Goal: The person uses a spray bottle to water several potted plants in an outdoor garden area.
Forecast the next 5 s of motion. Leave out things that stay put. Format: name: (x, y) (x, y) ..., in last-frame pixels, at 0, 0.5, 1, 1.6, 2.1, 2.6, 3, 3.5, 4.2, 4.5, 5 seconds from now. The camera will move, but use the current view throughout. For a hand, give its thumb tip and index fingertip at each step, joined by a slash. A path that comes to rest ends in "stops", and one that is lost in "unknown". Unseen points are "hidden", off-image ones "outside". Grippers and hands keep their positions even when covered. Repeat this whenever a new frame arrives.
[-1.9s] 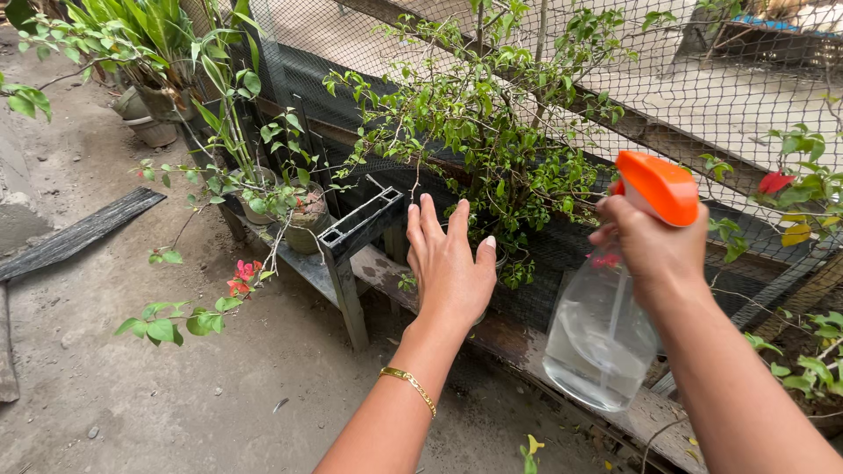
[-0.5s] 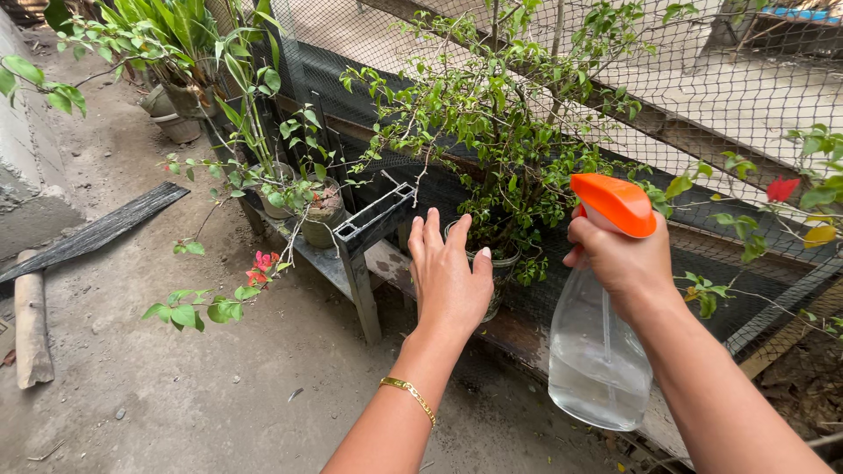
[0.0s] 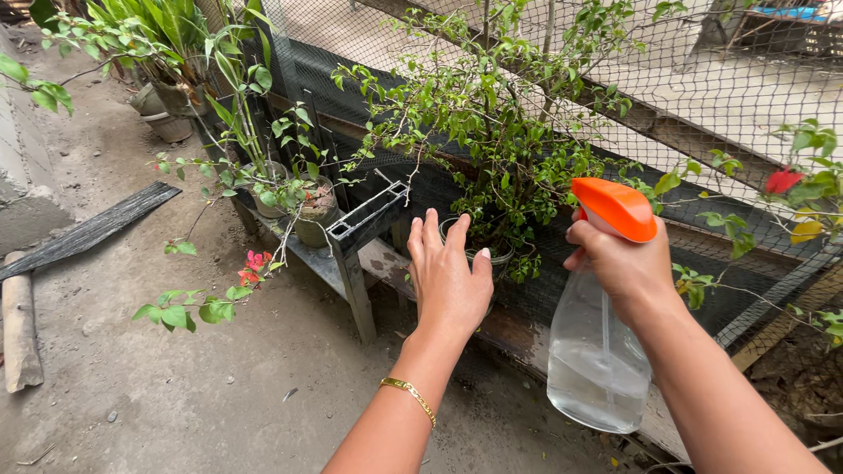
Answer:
clear spray bottle with orange top: (603, 309) (623, 301) (644, 301) (653, 307) (657, 319) (659, 314) (615, 318) (528, 297) (507, 295) (499, 289) (486, 294)
left hand: (484, 255)/(462, 217) (498, 256)/(476, 217) (509, 254)/(488, 216) (518, 257)/(498, 220) (559, 268)/(540, 222) (678, 314)/(632, 213) (645, 280)/(612, 223) (551, 250)/(522, 220) (527, 243)/(511, 221) (520, 237)/(504, 220) (502, 238)/(486, 224)
right hand: (576, 225)/(577, 212) (608, 219)/(614, 200) (628, 217)/(636, 197) (638, 225)/(646, 208) (640, 252)/(651, 225) (625, 247)/(640, 223) (608, 293)/(644, 206) (654, 263)/(694, 222) (656, 255)/(679, 231) (643, 250)/(663, 228) (639, 256)/(656, 235)

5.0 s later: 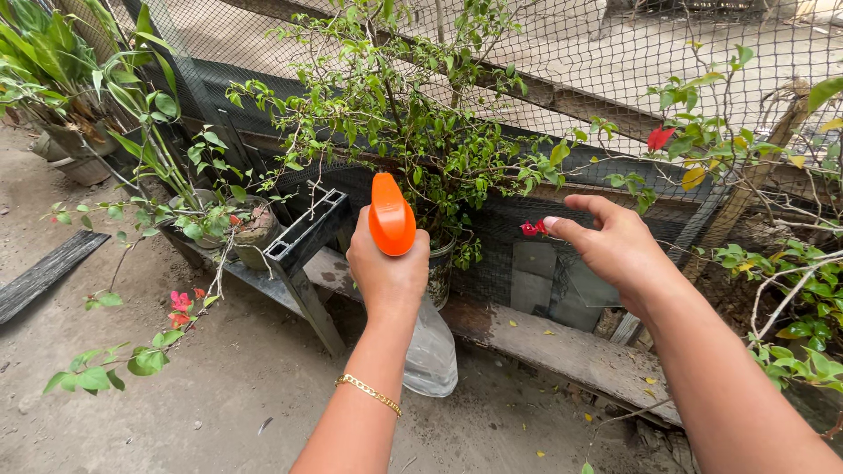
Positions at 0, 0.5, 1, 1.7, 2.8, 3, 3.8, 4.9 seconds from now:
clear spray bottle with orange top: (408, 287) (407, 290) (414, 288) (441, 279) (498, 293) (515, 295) (513, 300) (467, 293)
left hand: (415, 229)/(397, 217) (413, 233)/(395, 219) (423, 230)/(406, 212) (456, 222)/(438, 209) (513, 233)/(494, 213) (528, 235)/(507, 214) (523, 236)/(503, 220) (472, 224)/(445, 210)
right hand: (548, 224)/(566, 201) (545, 229)/(562, 206) (544, 234)/(568, 180) (559, 230)/(586, 171) (592, 238)/(608, 184) (598, 247)/(611, 194) (602, 255)/(612, 200) (570, 256)/(573, 206)

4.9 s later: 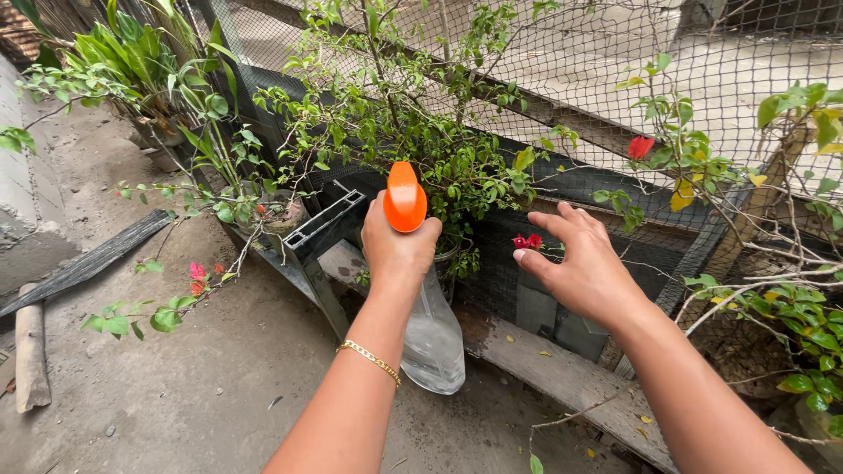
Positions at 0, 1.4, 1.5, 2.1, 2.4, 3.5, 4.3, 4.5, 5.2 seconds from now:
clear spray bottle with orange top: (419, 282) (412, 306) (414, 306) (425, 309) (434, 320) (364, 314) (293, 282) (279, 272) (274, 223)
left hand: (430, 221)/(409, 206) (430, 248)/(413, 232) (436, 246)/(418, 230) (449, 251)/(433, 228) (464, 263)/(448, 235) (388, 259)/(374, 237) (317, 233)/(309, 213) (299, 224)/(292, 205) (298, 183)/(295, 163)
right hand: (519, 260)/(533, 216) (501, 265)/(511, 223) (501, 264)/(512, 224) (499, 258)/(519, 200) (500, 263)/(520, 207) (452, 258)/(475, 207) (393, 261)/(429, 213) (390, 249)/(426, 203) (381, 197)/(417, 154)

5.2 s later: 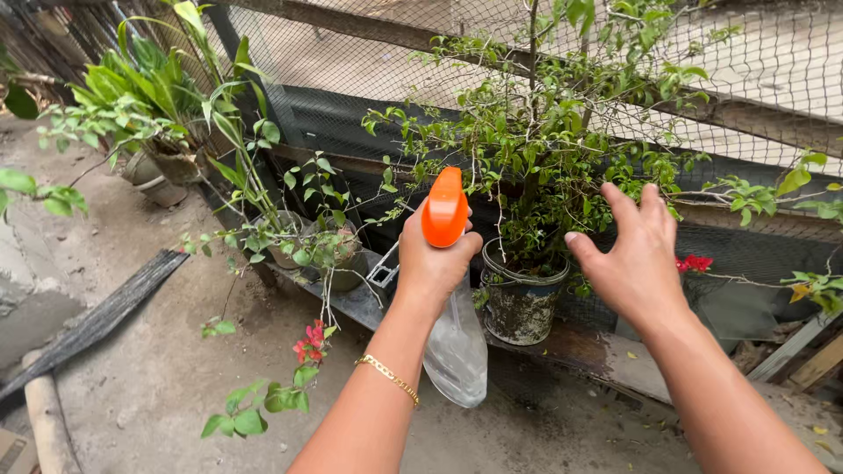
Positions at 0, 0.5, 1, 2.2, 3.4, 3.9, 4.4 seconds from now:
clear spray bottle with orange top: (450, 290) (423, 288) (314, 289) (314, 268) (374, 311) (386, 319) (377, 312)
left hand: (478, 237)/(465, 212) (443, 237)/(430, 217) (324, 238)/(307, 223) (330, 231)/(290, 197) (284, 292)/(242, 266) (285, 302)/(239, 274) (294, 297)/(250, 268)
right hand: (572, 241)/(610, 185) (537, 259)/(572, 205) (410, 285)/(436, 234) (292, 251)/(295, 238) (324, 266)/(330, 260) stops

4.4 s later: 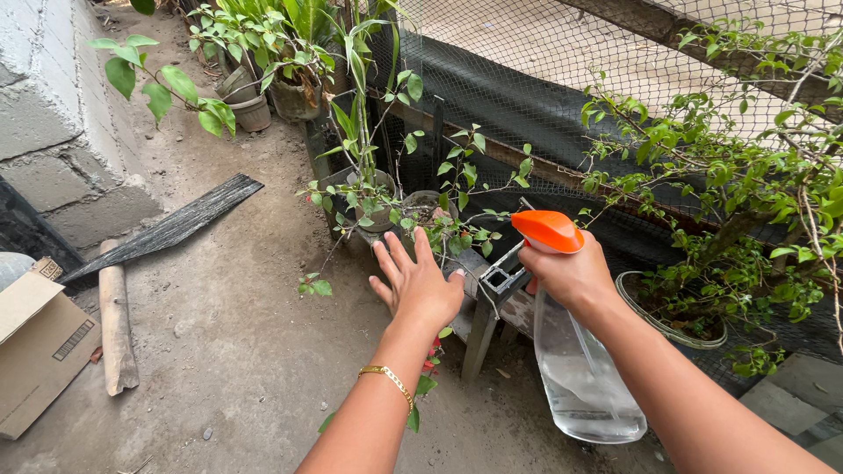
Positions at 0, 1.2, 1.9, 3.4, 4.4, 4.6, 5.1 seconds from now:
clear spray bottle with orange top: (574, 327) (556, 335) (523, 311) (516, 321) (511, 316) (514, 320) (535, 313)
left hand: (460, 276)/(413, 229) (440, 278)/(398, 233) (428, 253)/(391, 207) (433, 254)/(405, 210) (423, 257)/(394, 214) (425, 256)/(396, 214) (446, 245)/(418, 202)
right hand: (525, 253)/(526, 252) (513, 257)/(517, 257) (493, 233)/(501, 231) (485, 250)/(489, 236) (483, 242)/(489, 234) (484, 248)/(489, 238) (502, 239)/(505, 237)

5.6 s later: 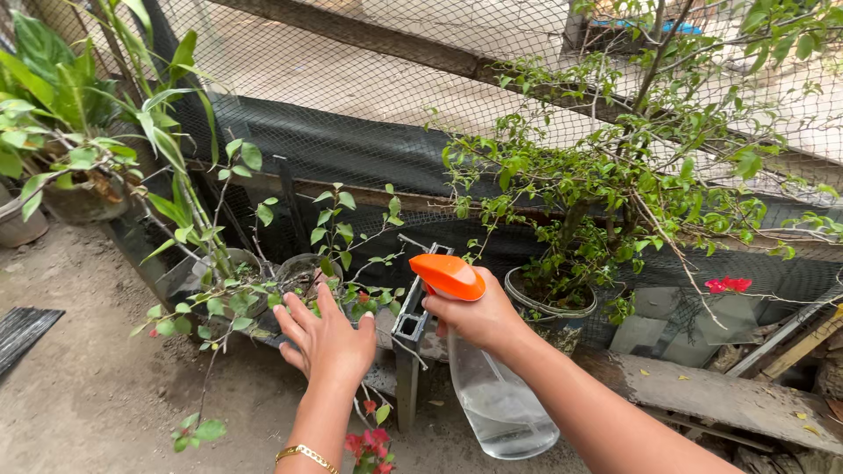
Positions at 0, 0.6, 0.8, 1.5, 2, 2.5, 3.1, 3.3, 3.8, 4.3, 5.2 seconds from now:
clear spray bottle with orange top: (482, 358) (499, 356) (497, 356) (489, 364) (479, 365) (479, 360) (481, 359) (488, 364) (486, 366) (483, 367) (459, 374)
right hand: (424, 302)/(428, 297) (443, 300)/(444, 293) (442, 301)/(444, 295) (427, 308)/(427, 300) (415, 314)/(414, 304) (410, 316)/(408, 305) (412, 304)/(417, 298) (419, 307)/(425, 305) (413, 311)/(419, 313) (416, 319)/(417, 312) (388, 322)/(390, 313)

